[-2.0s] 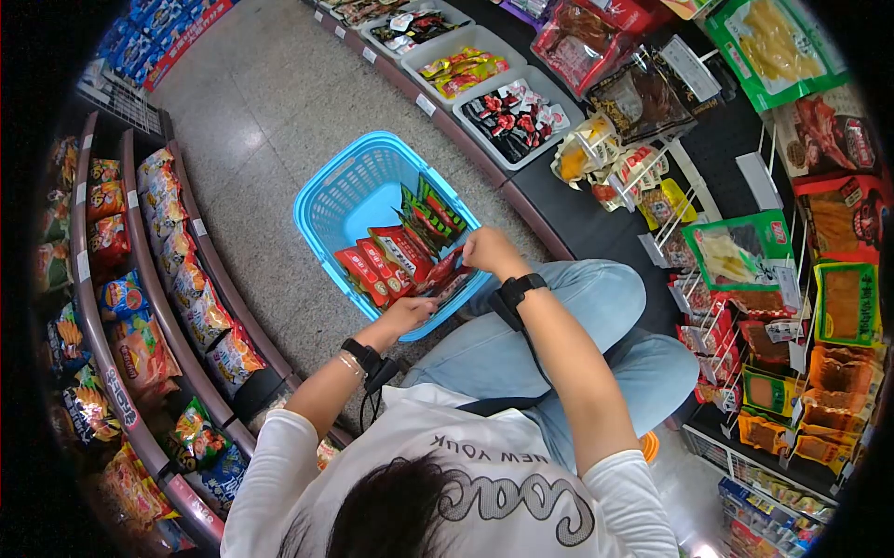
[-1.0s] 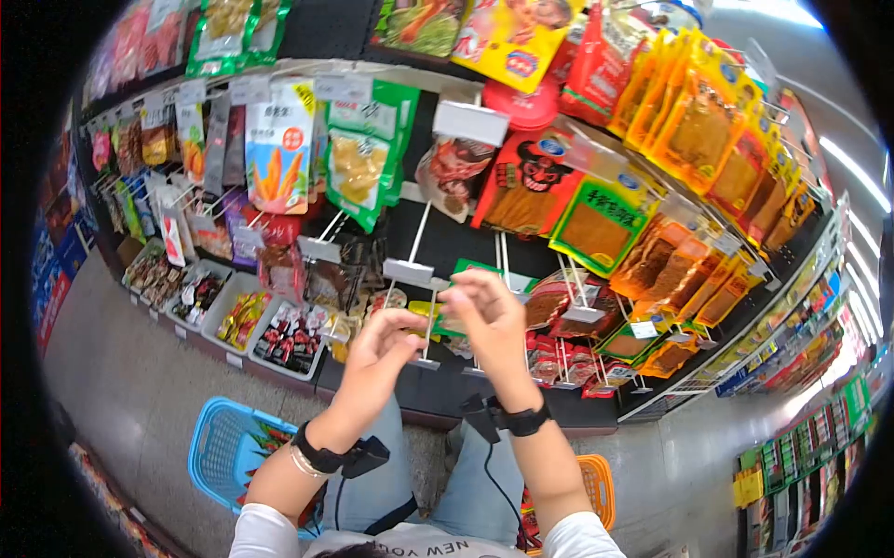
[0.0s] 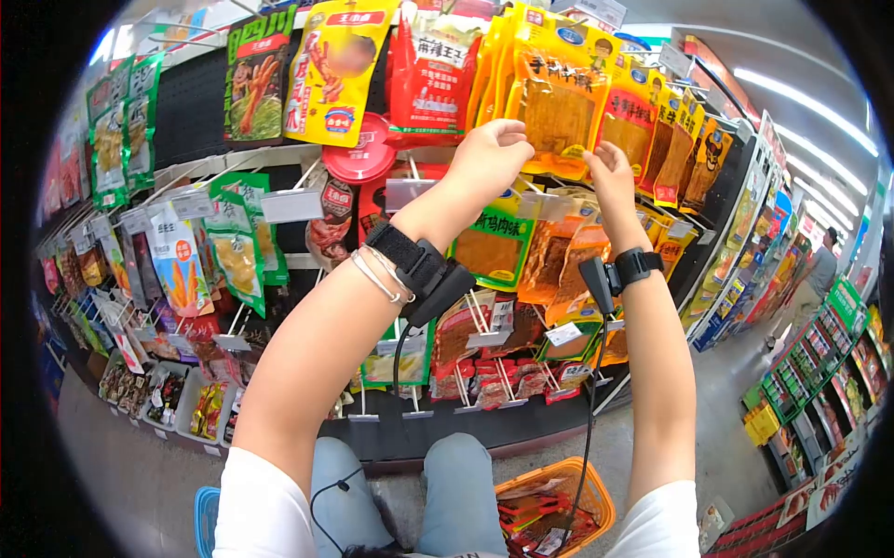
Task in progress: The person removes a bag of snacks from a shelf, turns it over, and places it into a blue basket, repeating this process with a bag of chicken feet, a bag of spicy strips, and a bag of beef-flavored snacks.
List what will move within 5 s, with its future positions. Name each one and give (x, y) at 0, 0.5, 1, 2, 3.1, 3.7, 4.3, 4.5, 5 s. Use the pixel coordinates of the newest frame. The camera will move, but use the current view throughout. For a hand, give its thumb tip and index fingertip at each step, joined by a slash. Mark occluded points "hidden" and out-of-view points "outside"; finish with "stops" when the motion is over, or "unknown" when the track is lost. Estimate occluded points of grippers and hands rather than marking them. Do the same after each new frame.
yellow beef-flavored snack bag: (559, 98) (553, 97) (585, 97) (458, 402) (375, 414) (282, 437) (192, 515) (219, 531) (265, 542)
left hand: (530, 148)/(519, 129) (524, 139)/(490, 120) (558, 110)/(549, 106) (445, 447)/(444, 420) (377, 441)/(375, 423) (270, 464)/(271, 444) (198, 537)/(196, 526) (227, 551)/(226, 543) outside/(282, 557)
right hand: (586, 149)/(601, 143) (592, 147)/(603, 145) (638, 136)/(640, 129) (473, 446)/(473, 422) (417, 453)/(433, 411) (332, 471)/(329, 453) (236, 516)/(219, 496) (247, 517)/(238, 510) (276, 515)/(270, 511)

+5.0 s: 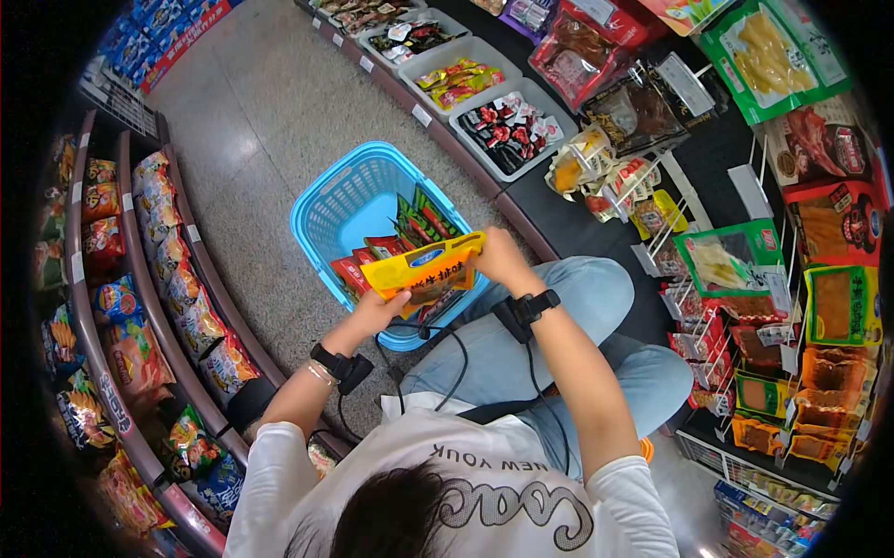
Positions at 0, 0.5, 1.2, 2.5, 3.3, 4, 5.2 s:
yellow beef-flavored snack bag: (426, 275) (421, 280) (424, 287) (438, 296) (458, 289) (428, 303) (428, 303)
left hand: (407, 299)/(410, 293) (403, 301)/(403, 287) (404, 312)/(404, 308) (419, 319)/(414, 317) (445, 305)/(453, 288) (472, 271)/(470, 261) (846, 359)/(846, 345)
right hand: (472, 257)/(469, 245) (466, 257)/(454, 248) (461, 256)/(444, 252) (479, 271)/(468, 269) (472, 267)/(468, 256) (508, 242)/(505, 232) (813, 372)/(814, 362)

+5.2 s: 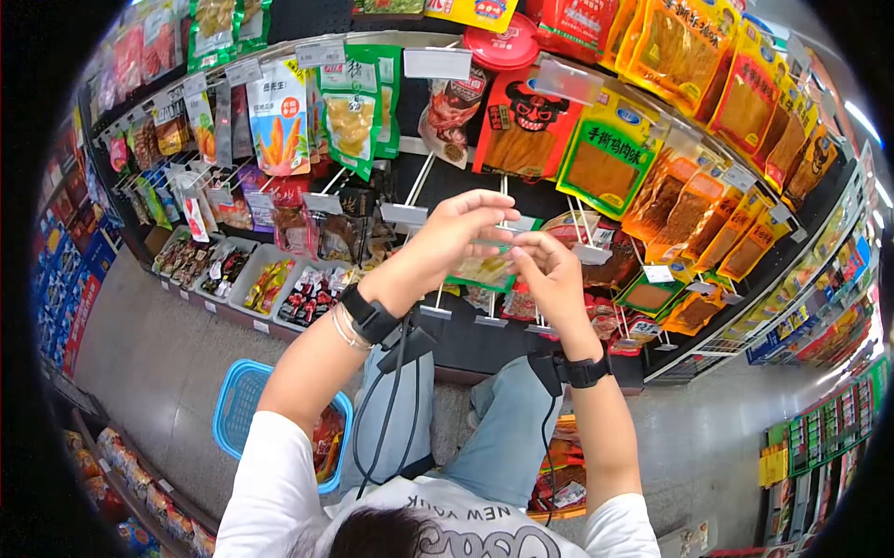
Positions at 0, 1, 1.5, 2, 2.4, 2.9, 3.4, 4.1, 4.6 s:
yellow beef-flavored snack bag: (680, 49) (680, 49) (680, 49) (680, 49) (680, 49) (676, 41) (676, 39) (709, 53) (623, 157)
left hand: (503, 212)/(511, 202) (482, 196)/(492, 194) (475, 198)/(487, 194) (514, 148)/(524, 148) (643, 86)/(647, 83) (642, 52)/(625, 32) (652, 51)/(646, 34) (693, 59)/(689, 41) (567, 202)/(569, 199)
right hand: (514, 253)/(512, 246) (427, 339)/(419, 335) (431, 339)/(424, 329) (501, 283)/(501, 270) (704, 147)/(698, 141) (718, 88)/(718, 89) (698, 71)/(706, 82) (749, 83)/(750, 80) (639, 232)/(665, 195)

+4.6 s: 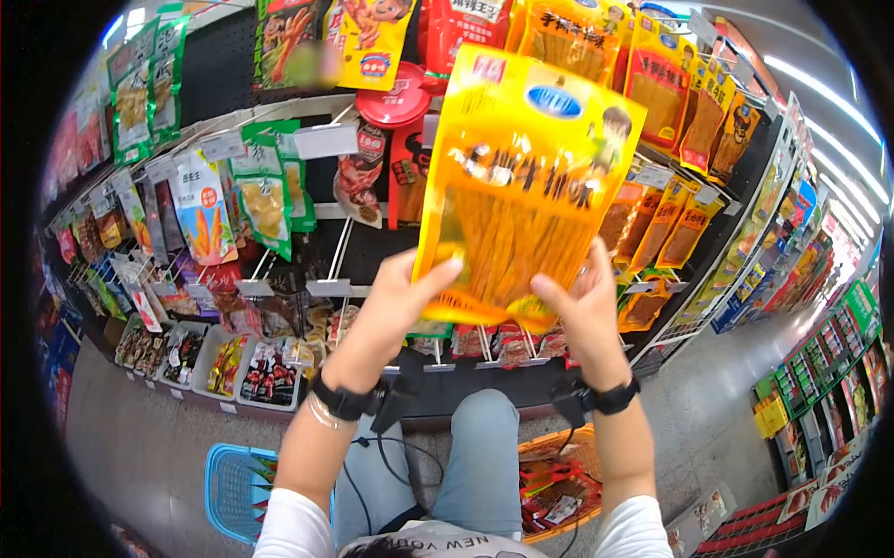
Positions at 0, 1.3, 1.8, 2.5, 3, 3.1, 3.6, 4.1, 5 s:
yellow beef-flavored snack bag: (524, 193) (421, 361) (423, 369) (430, 369) (430, 368) (430, 367) (426, 358) (438, 348) (359, 354)
left hand: (459, 266)/(465, 258) (388, 407)/(393, 404) (390, 412)/(395, 409) (390, 418)/(398, 413) (390, 420)/(398, 415) (391, 419)/(398, 414) (385, 404)/(395, 401) (378, 397)/(378, 382) (414, 408)/(398, 383)
right hand: (536, 279)/(563, 230) (439, 412)/(445, 392) (441, 414)/(445, 397) (443, 415)/(448, 397) (443, 415)/(447, 395) (444, 416)/(448, 395) (444, 407)/(449, 392) (452, 392)/(456, 381) (399, 426)/(398, 400)

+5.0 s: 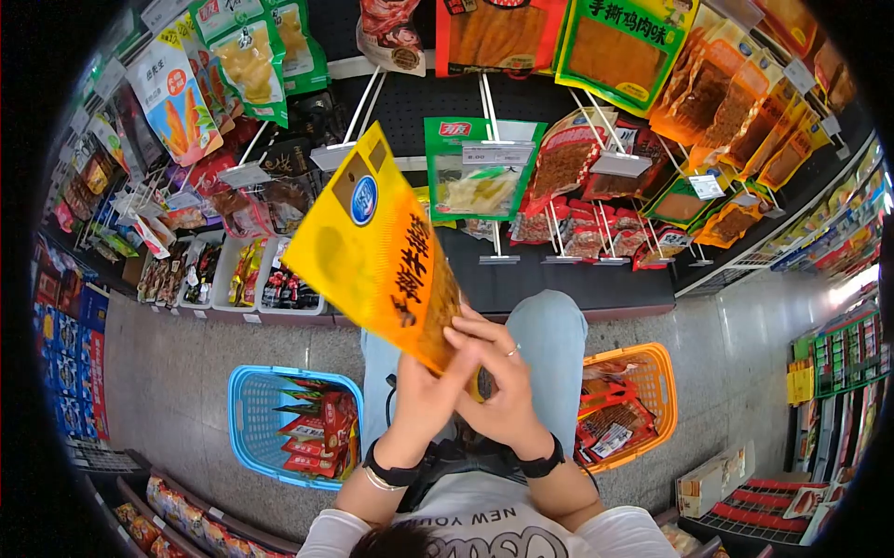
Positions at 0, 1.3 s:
yellow beef-flavored snack bag: (388, 258) (236, 328)
left hand: (476, 350)/(451, 303) (236, 405)/(240, 371)
right hand: (450, 375)/(451, 337) (333, 385)/(333, 361)

